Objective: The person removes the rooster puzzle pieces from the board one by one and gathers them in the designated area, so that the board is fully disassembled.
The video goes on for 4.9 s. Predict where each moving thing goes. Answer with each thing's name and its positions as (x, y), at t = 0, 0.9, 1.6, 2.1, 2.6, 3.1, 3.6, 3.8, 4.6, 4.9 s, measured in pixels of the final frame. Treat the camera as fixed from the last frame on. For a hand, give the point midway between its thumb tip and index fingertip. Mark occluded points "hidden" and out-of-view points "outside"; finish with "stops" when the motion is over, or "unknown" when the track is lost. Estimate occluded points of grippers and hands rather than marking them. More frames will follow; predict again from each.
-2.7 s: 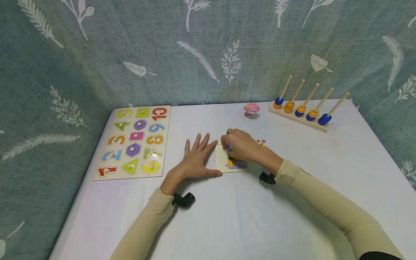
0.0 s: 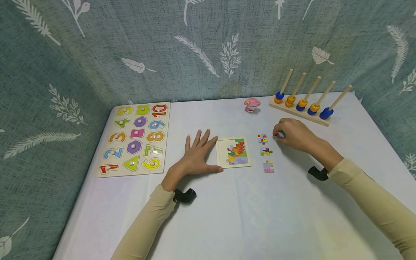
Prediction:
right hand: (269, 138) (267, 137) (246, 135) (233, 141) (226, 147) (223, 155) stops

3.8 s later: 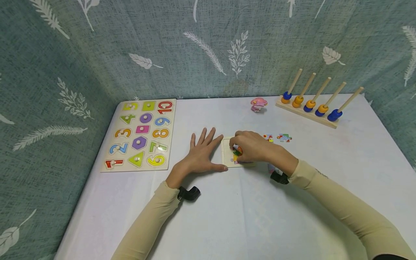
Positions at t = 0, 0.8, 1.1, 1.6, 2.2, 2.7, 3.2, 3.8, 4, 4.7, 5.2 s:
dark green multicolored puzzle piece: (237, 151) (238, 151) (237, 150) (242, 147) (253, 145) (263, 145) (270, 146) (281, 148) (284, 147) (287, 149) (287, 150)
right hand: (228, 155) (229, 154) (228, 153) (233, 149) (243, 148) (253, 147) (261, 148) (271, 150) (275, 150) (277, 153) (277, 154)

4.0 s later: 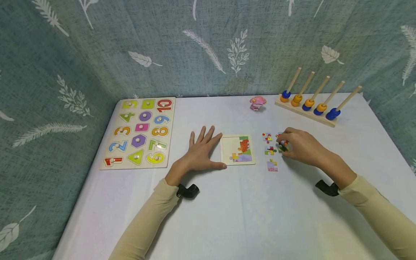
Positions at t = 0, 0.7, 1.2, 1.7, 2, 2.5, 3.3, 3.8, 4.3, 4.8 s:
right hand: (273, 149) (275, 151) (275, 152) (267, 149) (259, 149) (246, 149) (231, 157) (228, 160) stops

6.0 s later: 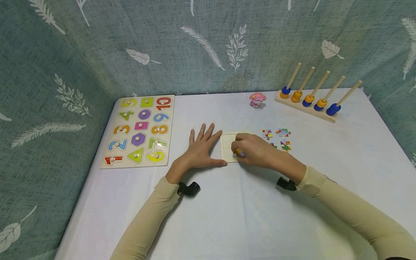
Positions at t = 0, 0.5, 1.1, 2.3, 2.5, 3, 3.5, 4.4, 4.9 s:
yellow and purple puzzle piece: (240, 152) (249, 150) (264, 150) (289, 155) (289, 158) (288, 160) stops
right hand: (230, 156) (239, 154) (253, 153) (277, 158) (277, 161) (277, 164) (276, 162) (253, 147) (241, 144)

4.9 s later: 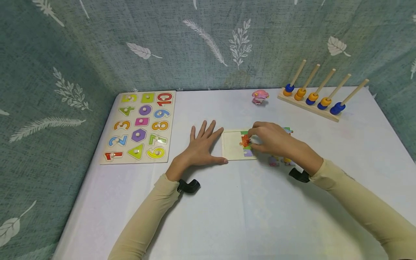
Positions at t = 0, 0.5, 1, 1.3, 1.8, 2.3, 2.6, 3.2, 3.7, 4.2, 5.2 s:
green and red corner puzzle piece: (245, 135) (245, 136) (245, 137) (247, 136) (247, 136) (246, 136) (246, 134) (256, 133) (272, 133) (283, 131) (300, 130)
right hand: (243, 143) (237, 142) (236, 142) (236, 142) (236, 141) (236, 139) (236, 136) (246, 136) (260, 135) (271, 133) (289, 131)

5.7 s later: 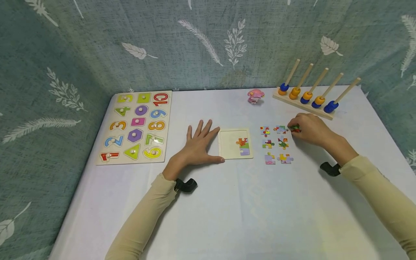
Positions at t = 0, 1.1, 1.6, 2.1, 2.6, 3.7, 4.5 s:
right hand: (283, 131) (265, 126) (255, 126) (247, 129) (238, 136) (233, 145) (234, 145)

